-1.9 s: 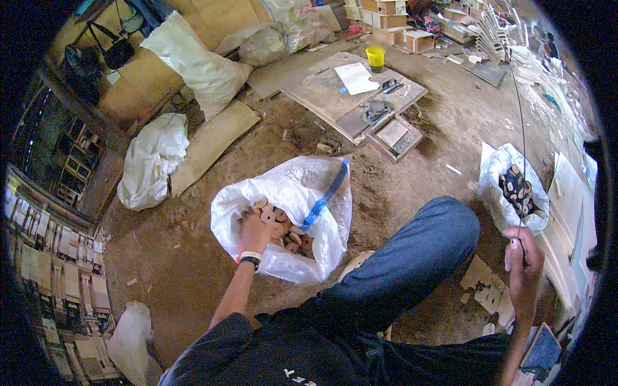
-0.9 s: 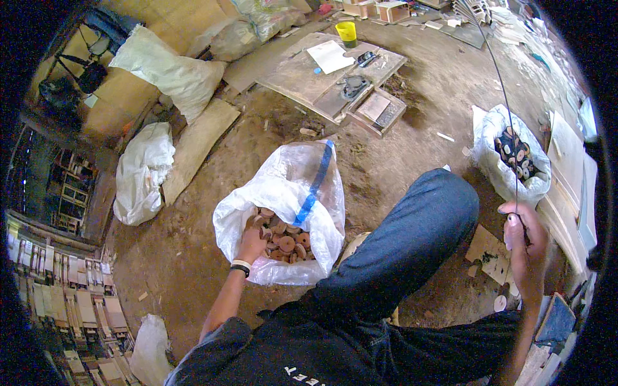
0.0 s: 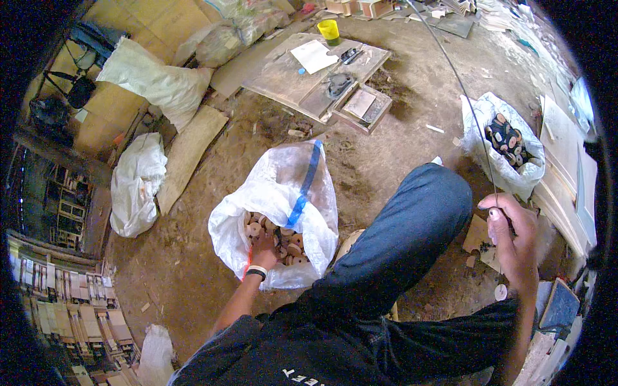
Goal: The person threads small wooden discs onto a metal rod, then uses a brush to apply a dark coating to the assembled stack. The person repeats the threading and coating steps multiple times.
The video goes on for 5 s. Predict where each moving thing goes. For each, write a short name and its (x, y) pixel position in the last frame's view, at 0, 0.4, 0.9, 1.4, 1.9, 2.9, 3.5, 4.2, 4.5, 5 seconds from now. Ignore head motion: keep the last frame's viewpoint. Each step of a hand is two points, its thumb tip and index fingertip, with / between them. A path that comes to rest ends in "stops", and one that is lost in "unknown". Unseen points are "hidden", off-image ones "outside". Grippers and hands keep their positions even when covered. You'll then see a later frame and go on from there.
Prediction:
thin metal rod: (467, 96) (467, 101) (413, 97) (344, 199) (351, 212) (364, 203) (371, 199) (395, 175) (418, 159) (461, 130)
stack of small wooden discs: hidden hidden (263, 234) (253, 169) (256, 173) (274, 153) (277, 159) (358, 147) (440, 194) hidden
left hand: (278, 249)/(273, 232) (271, 257)/(269, 238) (272, 245)/(266, 224) (251, 195)/(251, 140) (272, 206)/(272, 156) (292, 196)/(297, 133) (291, 196)/(295, 110) (277, 117)/(332, 84) (390, 125)/(424, 106) (308, 199)/(313, 211)
right hand: (494, 209)/(485, 207) (495, 210)/(485, 209) (483, 217)/(469, 199) (437, 259)/(407, 232) (437, 266)/(407, 238) (441, 258)/(417, 231) (443, 257)/(425, 225) (449, 243)/(440, 211) (485, 219)/(480, 194) (490, 227)/(481, 222)

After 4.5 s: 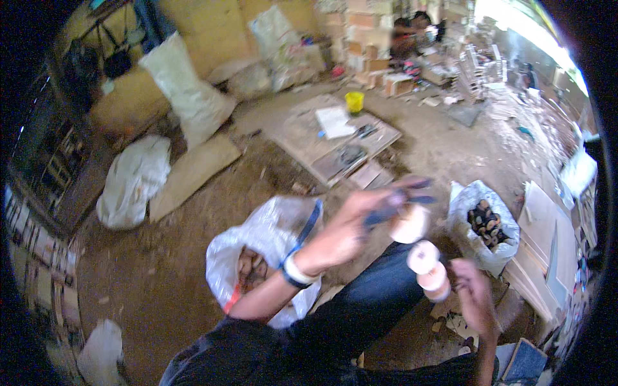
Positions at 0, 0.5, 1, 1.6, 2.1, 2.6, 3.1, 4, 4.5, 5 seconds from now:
thin metal rod: (408, 231) (446, 212) (483, 191) (466, 193) (452, 199) (448, 202) (439, 200) (438, 207) (437, 206) (433, 202)
left hand: (404, 204)/(425, 193) (314, 247)/(314, 258) (228, 265)/(224, 252) (237, 263)/(231, 255) (240, 268)/(234, 252) (237, 271)/(235, 253) (245, 292)/(243, 280) (246, 293)/(246, 281) (250, 290)/(248, 278) (248, 287)/(247, 276)
right hand: (455, 281)/(453, 262) (459, 286)/(451, 283) (470, 276)/(462, 274) (467, 277)/(458, 275) (464, 279)/(454, 277) (463, 284)/(453, 283) (457, 286)/(448, 284) (454, 288)/(447, 288) stops

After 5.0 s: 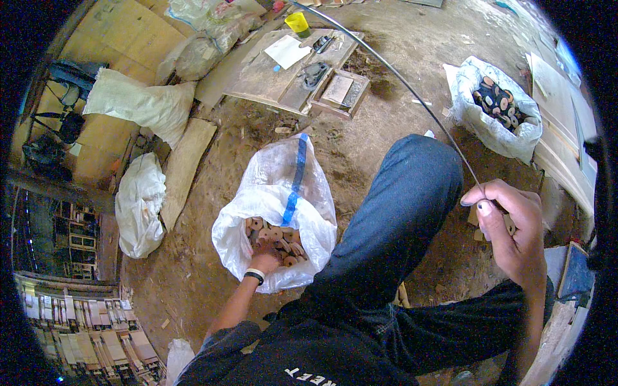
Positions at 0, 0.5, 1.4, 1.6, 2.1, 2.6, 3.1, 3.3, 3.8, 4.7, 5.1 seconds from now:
thin metal rod: (408, 86) (391, 86) (414, 89) (396, 83) (386, 85) (375, 92) (332, 186) (325, 189) (337, 199) (352, 182) (359, 180)
stack of small wooden discs: hidden hidden hidden hidden hidden (272, 246) (244, 188) (246, 164) (243, 163) (255, 151) (274, 155)
left hand: (274, 250)/(270, 239) (272, 257)/(273, 246) (263, 240)/(262, 224) (278, 244)/(274, 233) (276, 250)/(268, 237) (280, 241)/(268, 229) (228, 203)/(234, 164) (230, 182)/(237, 134) (254, 207)/(249, 132) (280, 208)/(263, 103) (289, 205)/(281, 130)
right hand: (482, 205)/(474, 204) (480, 205)/(474, 206) (482, 201)/(474, 202) (476, 200)/(469, 201) (476, 201)/(468, 203) (474, 200)/(461, 197) (436, 250)/(399, 214) (430, 248)/(393, 215) (435, 250)/(391, 220) (444, 248)/(412, 202) (449, 239)/(418, 200)

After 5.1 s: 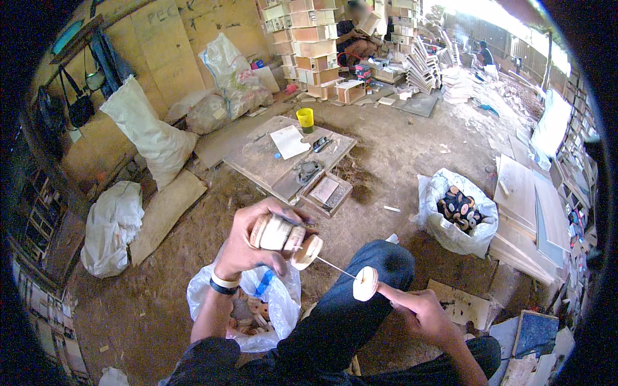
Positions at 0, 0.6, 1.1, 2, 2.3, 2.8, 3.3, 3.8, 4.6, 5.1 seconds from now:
thin metal rod: (334, 267) (336, 261) (340, 260) (413, 235) (437, 226) (455, 191) (457, 189) (444, 200) (464, 190) (453, 193)
white plastic sack with blue and red stripes: (247, 303) (247, 303) (247, 303) (247, 303) (248, 291) (222, 278) (243, 280) (247, 287) stops
stack of small wooden discs: (284, 238) (319, 251) (343, 261) hidden hidden hidden hidden hidden hidden hidden
left hand: (289, 275)/(291, 221) (295, 274)/(294, 208) (303, 276)/(316, 194) (343, 272)/(354, 264) (251, 302)/(250, 294) (217, 263)/(213, 253) (249, 261)/(244, 251) (260, 309)/(253, 291) (229, 295)/(218, 280) (239, 298)/(235, 291)
right hand: (399, 314)/(377, 285) (403, 305)/(381, 278) (398, 301)/(382, 279) (419, 295)/(411, 291) (443, 271)/(437, 270) (452, 261)/(446, 262) (452, 259)/(447, 259) (446, 269)/(440, 269) (457, 270)/(453, 267) (450, 272)/(445, 270)

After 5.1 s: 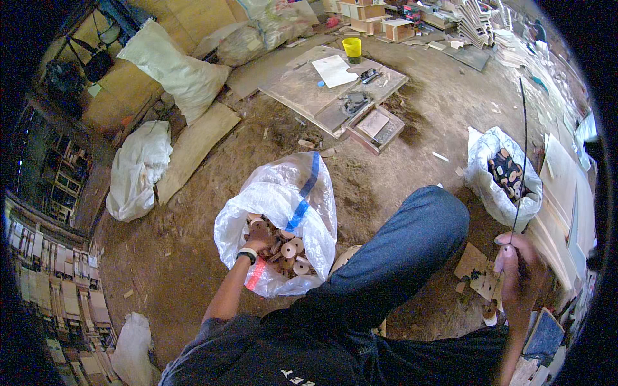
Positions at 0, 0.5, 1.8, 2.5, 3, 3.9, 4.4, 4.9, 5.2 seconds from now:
thin metal rod: (525, 156) (519, 159) (495, 158) (476, 159) (384, 216) (383, 224) (388, 232) (395, 208) (396, 186)
stack of small wooden discs: hidden hidden hidden (273, 237) (298, 193) (344, 191) (368, 198) (415, 218) (423, 219)
left hand: (269, 235)/(265, 228) (264, 236)/(264, 231) (278, 245)/(276, 229) (283, 236)/(282, 227) (284, 209)/(292, 165) (346, 243)/(381, 181) (350, 250)/(392, 178) (350, 207)/(406, 107) (282, 118)/(402, 76)
right hand: (509, 246)/(503, 241) (506, 250)/(500, 245) (495, 253)/(488, 251) (492, 257)/(485, 249) (439, 288)/(425, 251) (431, 301)/(422, 257) (432, 303)/(423, 258) (451, 280)/(440, 244) (453, 269)/(445, 242)

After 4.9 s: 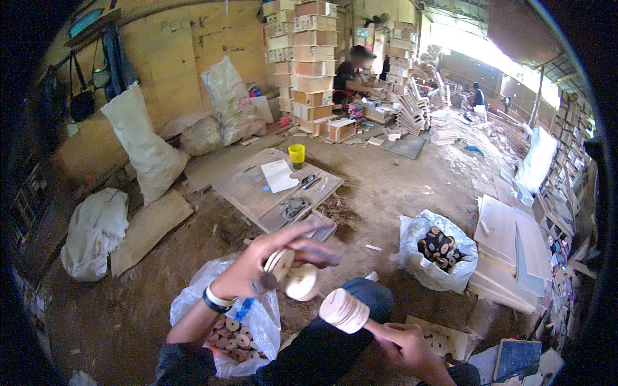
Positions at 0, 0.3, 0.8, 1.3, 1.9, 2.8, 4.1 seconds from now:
thin metal rod: (323, 296) (322, 280) (319, 282) (320, 281) (322, 282) (370, 282) (438, 238)
stack of small wooden discs: (333, 302) (347, 302) (346, 305) (347, 303) (347, 303) hidden hidden
left hand: (276, 295)/(323, 224) (238, 244)/(322, 199) (254, 258)/(329, 208) (254, 259)/(331, 213) (282, 274)/(343, 218) (369, 263)/(374, 260) (232, 326)/(231, 322)
right hand: (381, 344)/(363, 318) (380, 336)/(367, 317) (383, 339)/(367, 316) (383, 338)/(367, 315) (383, 337)/(367, 314) (389, 330)/(387, 305) (430, 312)/(424, 308)

